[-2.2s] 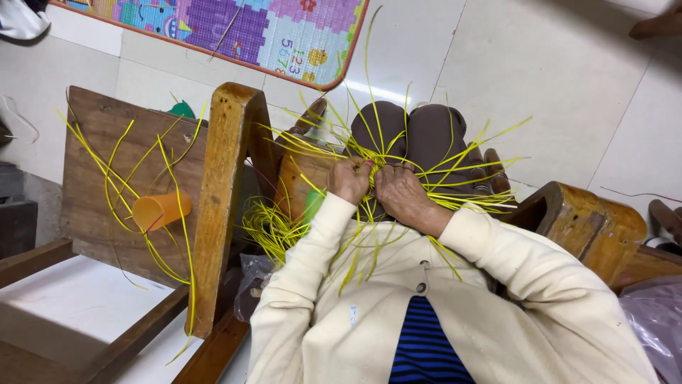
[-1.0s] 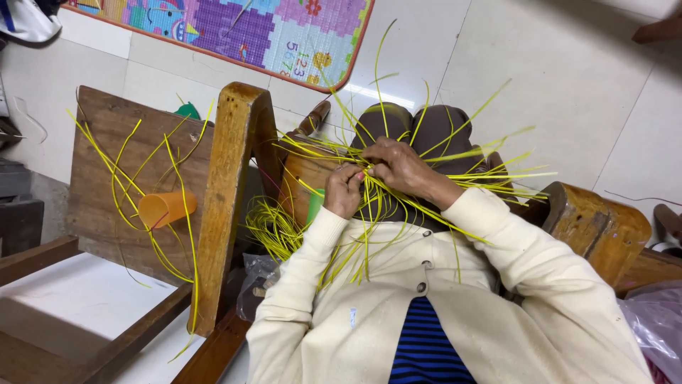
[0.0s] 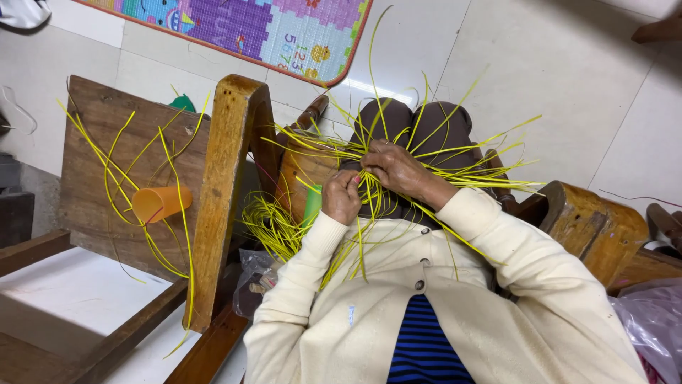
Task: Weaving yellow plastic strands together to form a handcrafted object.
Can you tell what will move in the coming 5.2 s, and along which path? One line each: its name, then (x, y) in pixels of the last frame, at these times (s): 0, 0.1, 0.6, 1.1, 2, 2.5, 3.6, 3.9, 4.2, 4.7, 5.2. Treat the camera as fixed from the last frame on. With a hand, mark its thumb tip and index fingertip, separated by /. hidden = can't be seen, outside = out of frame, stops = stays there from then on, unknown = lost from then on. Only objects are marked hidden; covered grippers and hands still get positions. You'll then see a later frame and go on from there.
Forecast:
yellow woven plastic piece with loose strands: (365, 175) (365, 174) (371, 170) (367, 167) (374, 169) (375, 170) (377, 169) (378, 173) (387, 178) (392, 172) (390, 177)
left hand: (355, 176)/(360, 177) (353, 176)/(357, 176) (363, 160)/(365, 170) (357, 170)/(363, 166) (371, 168)/(370, 167) (372, 160)/(368, 169) (371, 160)/(367, 162) (371, 162)/(375, 163) (376, 167)/(379, 170) (386, 166)/(384, 172) (384, 168)/(386, 169)
right hand: (364, 168)/(367, 168) (367, 172)/(363, 168) (368, 181)/(378, 178) (369, 177)/(372, 175) (377, 176)/(380, 179) (372, 179)/(379, 181) (376, 157)/(376, 155) (376, 160)/(371, 154) (383, 155)/(381, 152) (450, 63)/(444, 62) (394, 156)/(393, 157)

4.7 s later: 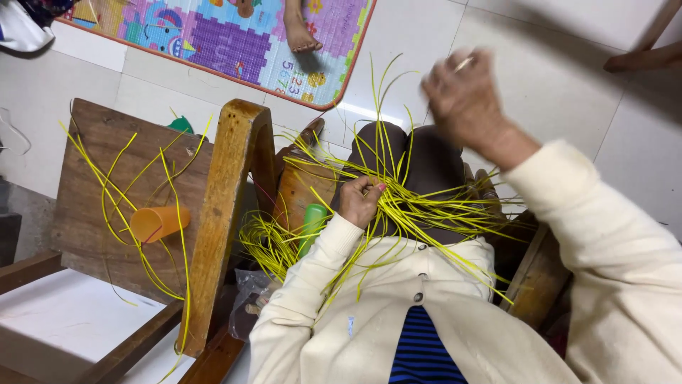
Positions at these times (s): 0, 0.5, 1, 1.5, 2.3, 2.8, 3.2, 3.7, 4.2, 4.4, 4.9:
yellow woven plastic piece with loose strands: (389, 190) (387, 195) (395, 197) (385, 199) (389, 196) (378, 196) (378, 195) (371, 193) (369, 199) stops
left hand: (382, 185)/(381, 190) (381, 186)/(383, 187) (386, 191)/(388, 194) (377, 190)/(383, 187) (379, 187)/(379, 189) (365, 184)/(369, 189) (370, 185)/(372, 188) (357, 193)/(361, 194) (358, 197)/(363, 200) stops
right hand: (442, 89)/(436, 88) (391, 175)/(390, 175) (453, 63)/(451, 63) (385, 181)/(384, 181) (460, 57)/(462, 62) (371, 217)/(398, 206) (377, 212)/(392, 203) (368, 211)/(386, 185) (369, 188)/(367, 190) (370, 182)/(368, 186) (368, 190)/(364, 191)

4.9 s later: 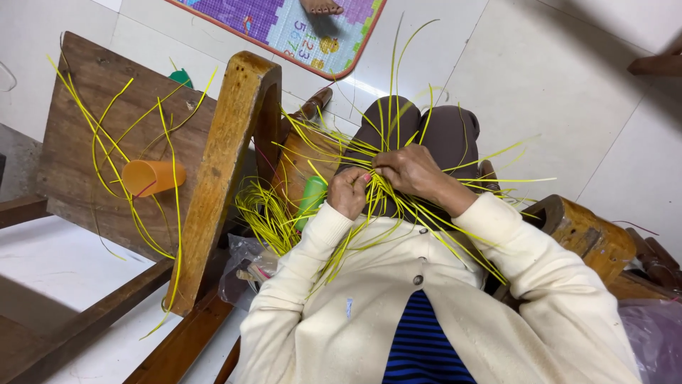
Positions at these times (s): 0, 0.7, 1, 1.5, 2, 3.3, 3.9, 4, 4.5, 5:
yellow woven plastic piece with loose strands: (377, 179) (376, 173) (375, 173) (379, 176) (382, 173) (390, 175) (381, 180) (383, 182) (392, 175) (382, 178)
left hand: (366, 174)/(370, 178) (365, 162)/(370, 169) (366, 168)/(373, 166) (371, 167)/(377, 166) (373, 169)/(378, 168) (379, 174)/(380, 173) (374, 175)/(380, 176) (375, 174)/(381, 176) (379, 171)/(381, 169) (375, 171)/(383, 169)
right hand: (380, 168)/(375, 168) (371, 188)/(389, 179) (378, 166)/(382, 167) (393, 177)/(383, 167) (390, 177)/(391, 183) (418, 76)/(424, 67) (377, 170)/(382, 172) (379, 155)/(382, 157) (394, 218)/(399, 214) (380, 159)/(384, 157)

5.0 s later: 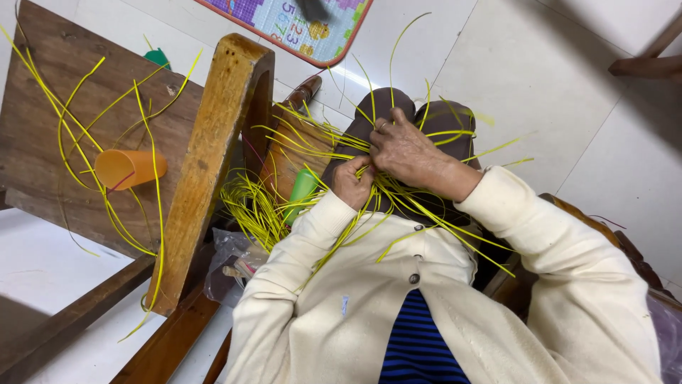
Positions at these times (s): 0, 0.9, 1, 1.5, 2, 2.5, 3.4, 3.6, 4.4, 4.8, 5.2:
long yellow plastic strip: (158, 195) (158, 195) (158, 195) (158, 195) (158, 195) (158, 195) (158, 195) (161, 191) (461, 132) (463, 110) (400, 159)
left hand: (370, 166)/(378, 164) (369, 160)/(376, 166) (379, 165)/(379, 165) (370, 164)/(375, 168) (372, 164)/(376, 168) (372, 154)/(369, 158) (146, 194)/(136, 203) (167, 204)/(172, 203) (333, 157)/(331, 154) (347, 171)/(352, 169) (363, 184)/(375, 184)
right hand: (376, 154)/(380, 153) (406, 220)/(415, 220) (397, 234)/(398, 232) (390, 170)/(389, 166) (387, 166)/(391, 163) (373, 193)/(375, 185) (372, 196)/(376, 190) (370, 197)/(377, 191) (450, 114)/(464, 135) (430, 120)/(433, 126) (399, 159)/(388, 158)

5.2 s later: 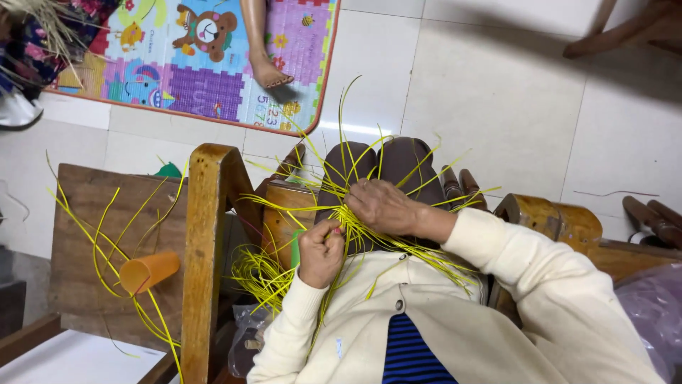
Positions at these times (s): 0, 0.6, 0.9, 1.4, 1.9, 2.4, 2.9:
long yellow plastic strip: (357, 203) (355, 161) (342, 198) (342, 175) (236, 119) (392, 30) (425, 87)
left hand: (334, 232)/(345, 229) (257, 262)/(264, 264) (322, 229)/(326, 232) (311, 239)/(318, 236) (213, 249)/(216, 239) (344, 170)/(354, 175) (340, 216)/(350, 222)
right hand: (360, 202)/(350, 204) (462, 64)/(460, 67) (326, 217)/(319, 207) (356, 164)/(356, 160) (439, 93)/(407, 84) (359, 140)/(358, 140) (426, 78)/(425, 79)

